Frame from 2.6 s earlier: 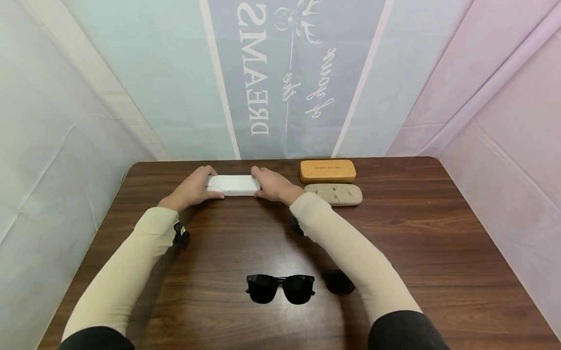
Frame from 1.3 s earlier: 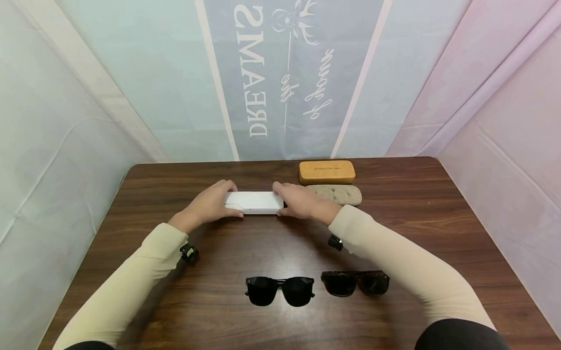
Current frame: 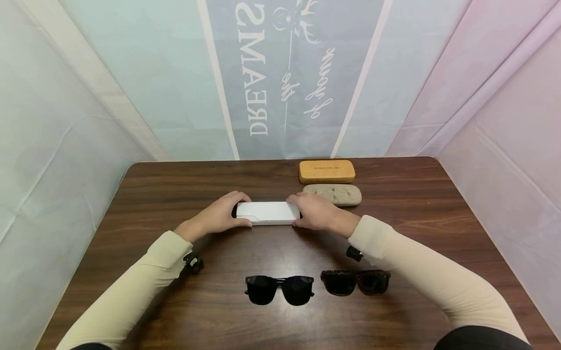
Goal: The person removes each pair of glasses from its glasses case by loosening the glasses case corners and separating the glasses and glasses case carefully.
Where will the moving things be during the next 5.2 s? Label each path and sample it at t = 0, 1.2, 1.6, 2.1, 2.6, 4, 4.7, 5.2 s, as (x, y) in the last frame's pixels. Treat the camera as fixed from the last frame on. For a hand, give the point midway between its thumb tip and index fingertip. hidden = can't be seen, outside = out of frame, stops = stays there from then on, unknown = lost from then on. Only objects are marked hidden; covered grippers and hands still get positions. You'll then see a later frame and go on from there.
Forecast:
right hand: (294, 214) (295, 209) (293, 199) (293, 191) (292, 189) (271, 206) (272, 209) (271, 210)

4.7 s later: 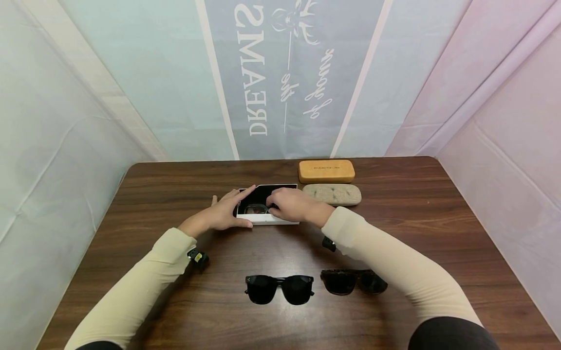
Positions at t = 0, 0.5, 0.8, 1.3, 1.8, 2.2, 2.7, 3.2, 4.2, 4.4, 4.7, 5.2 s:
chunky rectangular tortoiseshell sunglasses: (267, 209) (268, 209) (268, 208) (268, 208) (268, 206) (268, 206) (273, 203) (279, 201) (288, 210) (292, 211) (295, 218) (291, 231)
right hand: (271, 210) (271, 211) (274, 212) (275, 209) (274, 208) (274, 206) (280, 204) (285, 202) (292, 208) (296, 211) (300, 217) (296, 231)

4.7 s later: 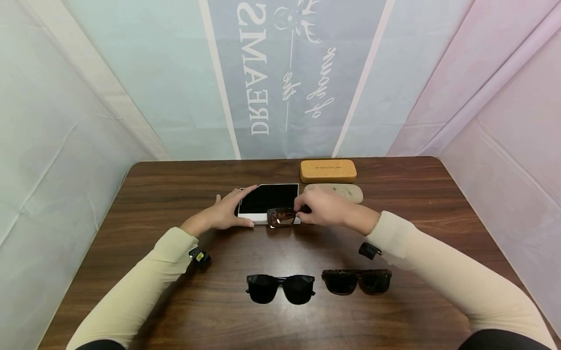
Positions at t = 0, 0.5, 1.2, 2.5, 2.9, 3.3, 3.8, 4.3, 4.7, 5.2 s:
chunky rectangular tortoiseshell sunglasses: (296, 217) (292, 230) (280, 250) (277, 256) stops
right hand: (301, 216) (297, 230) (287, 251) (281, 257) (281, 257) (282, 256) (281, 255) (281, 252) (282, 246) (286, 233)

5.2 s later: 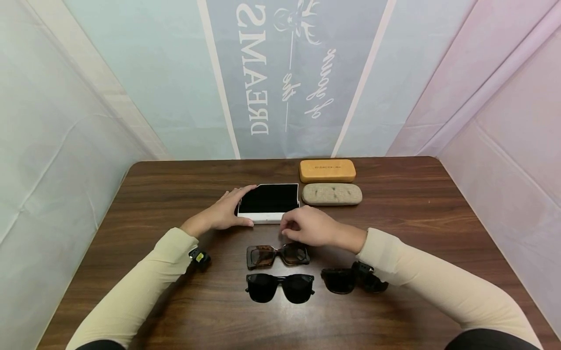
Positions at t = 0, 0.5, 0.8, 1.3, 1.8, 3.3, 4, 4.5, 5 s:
right hand: (286, 234) (293, 211) (301, 204) (299, 195) (298, 194) (298, 210) stops

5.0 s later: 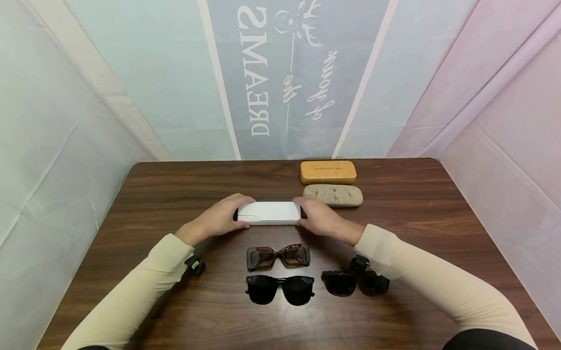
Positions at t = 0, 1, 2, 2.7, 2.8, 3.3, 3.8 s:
white glasses case: (269, 213) (275, 213) (304, 216) (322, 217) (325, 217) (333, 220) hidden
left hand: (255, 214) (259, 214) (289, 219) (307, 221) (309, 221) (318, 224) unknown
right hand: (298, 211) (304, 211) (335, 215) (352, 216) (354, 216) (363, 219) unknown

